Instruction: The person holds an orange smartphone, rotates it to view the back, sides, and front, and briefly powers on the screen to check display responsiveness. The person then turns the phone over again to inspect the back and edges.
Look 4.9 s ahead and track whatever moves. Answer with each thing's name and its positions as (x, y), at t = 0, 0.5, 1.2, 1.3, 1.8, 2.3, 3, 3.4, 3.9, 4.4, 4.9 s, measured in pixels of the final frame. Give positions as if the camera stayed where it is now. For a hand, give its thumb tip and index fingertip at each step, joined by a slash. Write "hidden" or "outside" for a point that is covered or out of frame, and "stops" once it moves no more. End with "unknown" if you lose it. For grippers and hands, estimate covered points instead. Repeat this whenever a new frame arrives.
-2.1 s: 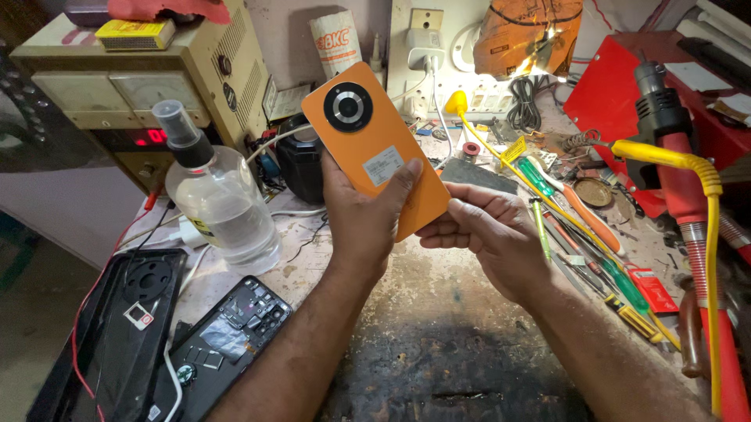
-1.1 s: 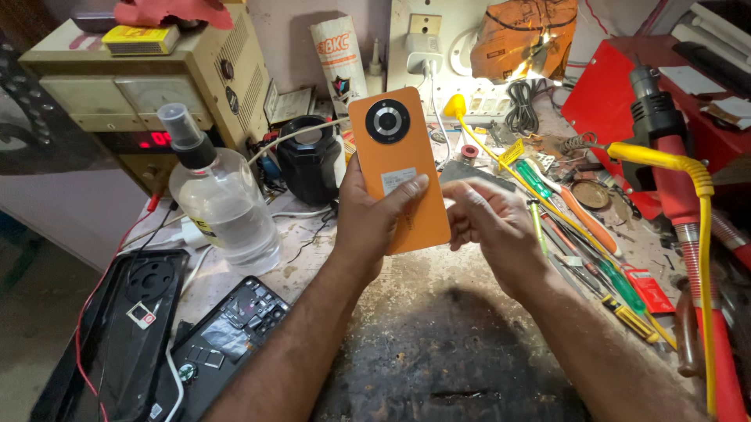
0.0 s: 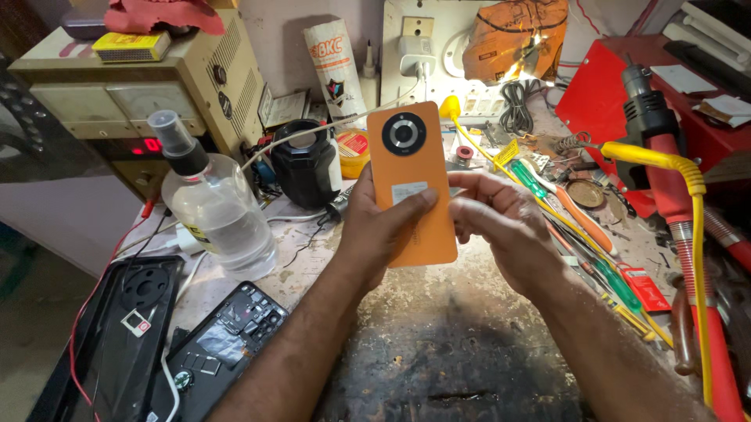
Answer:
orange smartphone: (412, 185) (423, 194) (418, 204) (419, 200) (428, 212) (430, 216) (442, 222) (443, 229) (445, 233) (444, 228) (447, 224)
left hand: (426, 194)/(407, 166) (435, 198)/(430, 180) (424, 184)/(427, 178) (423, 183)/(418, 171) (436, 194)/(435, 172) (439, 202)/(432, 167) (456, 215)/(436, 167) (462, 209)/(453, 182) (467, 221)/(455, 190) (466, 224)/(457, 182) (467, 225)/(457, 191)
right hand: (459, 204)/(441, 188) (460, 200)/(444, 180) (467, 183)/(438, 181) (458, 213)/(459, 157) (467, 219)/(472, 140) (460, 222)/(469, 138) (480, 182)/(477, 144) (486, 175)/(474, 153) (498, 172)/(480, 165) (499, 176)/(489, 160) (496, 180)/(486, 163)

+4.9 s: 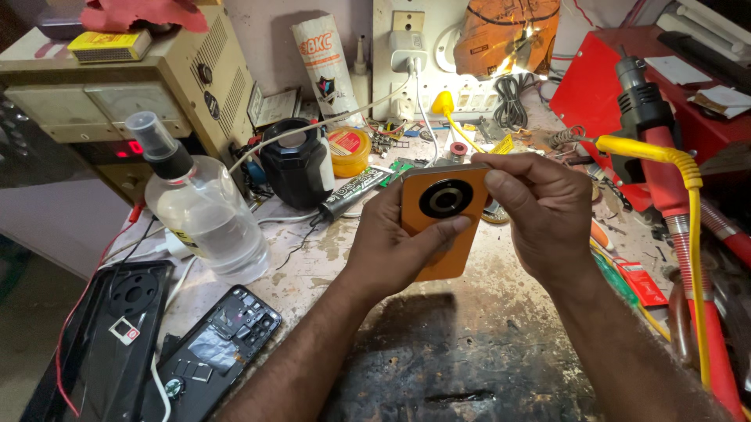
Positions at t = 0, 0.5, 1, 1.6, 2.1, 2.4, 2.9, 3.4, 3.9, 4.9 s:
orange smartphone: (442, 224) (446, 225) (446, 224) (449, 217) (442, 230) (443, 229) (438, 241) (430, 244) (435, 228) (433, 226)
left hand: (463, 225)/(452, 189) (468, 231)/(460, 193) (472, 230)/(464, 190) (473, 226)/(462, 190) (471, 225)/(451, 194) (469, 225)/(451, 183) (429, 186)/(450, 178) (409, 173)/(425, 175) (419, 178)/(430, 167) (410, 173)/(422, 161)
right hand: (492, 178)/(481, 161) (498, 183)/(495, 171) (489, 187)/(496, 175) (474, 187)/(496, 173) (471, 173)/(480, 165) (455, 185)/(466, 170) (477, 172)/(465, 162) (465, 182)/(456, 170) (470, 175)/(470, 163) (483, 178)/(466, 162)

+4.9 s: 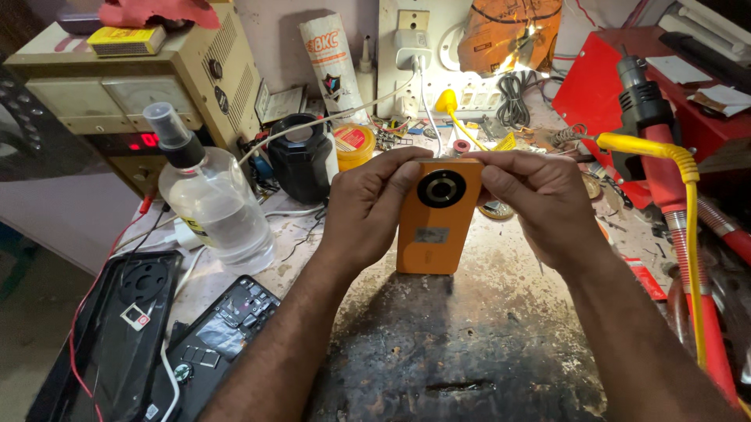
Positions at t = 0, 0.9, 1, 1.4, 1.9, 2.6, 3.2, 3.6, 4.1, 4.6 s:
left hand: (414, 167)/(426, 156) (415, 165)/(418, 151) (412, 163)/(415, 150) (406, 164)/(414, 155) (406, 173)/(412, 169) (408, 187)/(410, 176) (409, 197)/(410, 190) (409, 201)/(410, 191) (415, 206)/(414, 190) (436, 232)/(438, 204)
right hand: (486, 173)/(469, 157) (478, 162)/(466, 152) (479, 163)/(468, 152) (474, 167)/(468, 156) (474, 178)/(469, 169) (469, 197)/(467, 172) (467, 207)/(464, 169) (465, 214)/(458, 173) (466, 219)/(457, 182) (465, 220)/(456, 202)

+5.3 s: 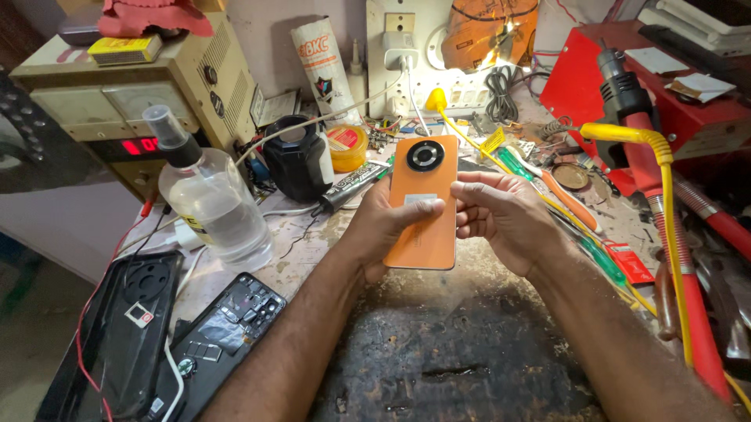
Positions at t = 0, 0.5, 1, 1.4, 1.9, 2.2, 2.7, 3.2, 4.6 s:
orange smartphone: (422, 202) (413, 191) (419, 199) (413, 195) (413, 197) (416, 195) (412, 196) (409, 194) (393, 164)
left hand: (438, 203)/(434, 183) (427, 190)/(420, 167) (436, 204)/(413, 170) (429, 200)/(401, 159) (432, 200)/(414, 175) (433, 195)/(417, 172) (434, 200)/(405, 168) (431, 198)/(395, 160) (406, 175)/(370, 143)
right hand: (461, 184)/(444, 183) (461, 192)/(433, 173) (447, 194)/(433, 188) (444, 206)/(425, 180) (446, 208)/(426, 180) (463, 188)/(434, 176) (446, 203)/(429, 182) (443, 215)/(425, 175) (437, 208)/(436, 179)

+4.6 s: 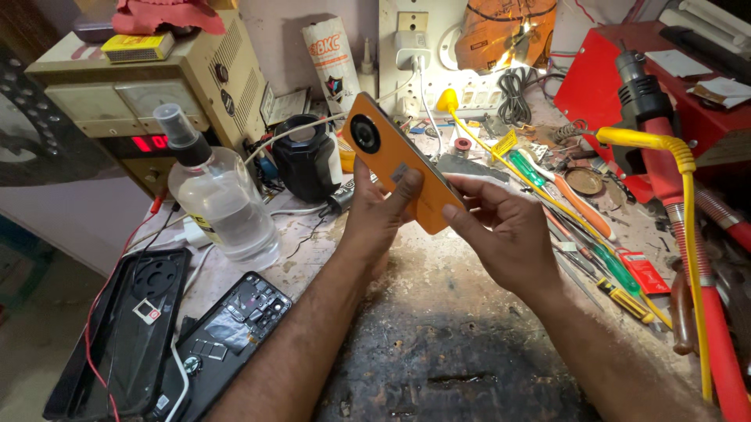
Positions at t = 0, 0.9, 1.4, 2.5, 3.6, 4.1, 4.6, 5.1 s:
orange smartphone: (402, 165) (455, 210) (467, 236) (465, 229) (458, 231) stops
left hand: (415, 177)/(379, 143) (438, 216)/(445, 193) (460, 230)/(470, 211) (464, 238)/(461, 177) (464, 223)/(448, 183) (428, 202)/(491, 207) (435, 202)/(458, 188) (462, 226)/(459, 175)
right hand: (447, 211)/(446, 181) (489, 185)/(481, 171) (492, 176)/(486, 162) (476, 181)/(477, 180) (460, 200)/(458, 196) (450, 211)/(449, 206) (466, 176)/(464, 175) (481, 162)/(481, 166)

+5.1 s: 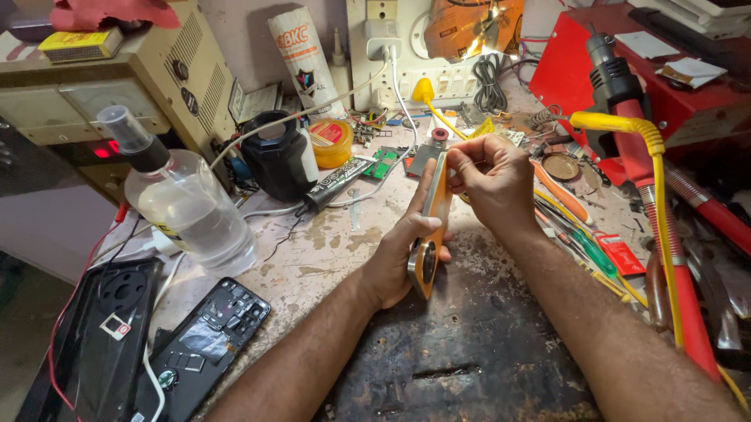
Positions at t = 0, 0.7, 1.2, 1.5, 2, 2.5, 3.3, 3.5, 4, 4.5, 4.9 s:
left hand: (434, 219)/(430, 166) (436, 223)/(427, 168) (434, 221)/(428, 171) (432, 224)/(428, 178) (403, 190)/(447, 213) (408, 188)/(446, 205) (401, 184)/(450, 184) (395, 193)/(434, 177) (385, 182)/(454, 181) (378, 188)/(422, 163) (420, 208)/(421, 162)
right hand: (452, 151)/(452, 155) (446, 159)/(449, 161) (452, 152)/(455, 160) (450, 156)/(451, 162) (438, 175)/(439, 173) (436, 184)/(438, 181) (432, 204)/(433, 206) (429, 208)/(432, 207) (423, 230)/(424, 226) (420, 249)/(419, 241) (418, 262)/(417, 254)

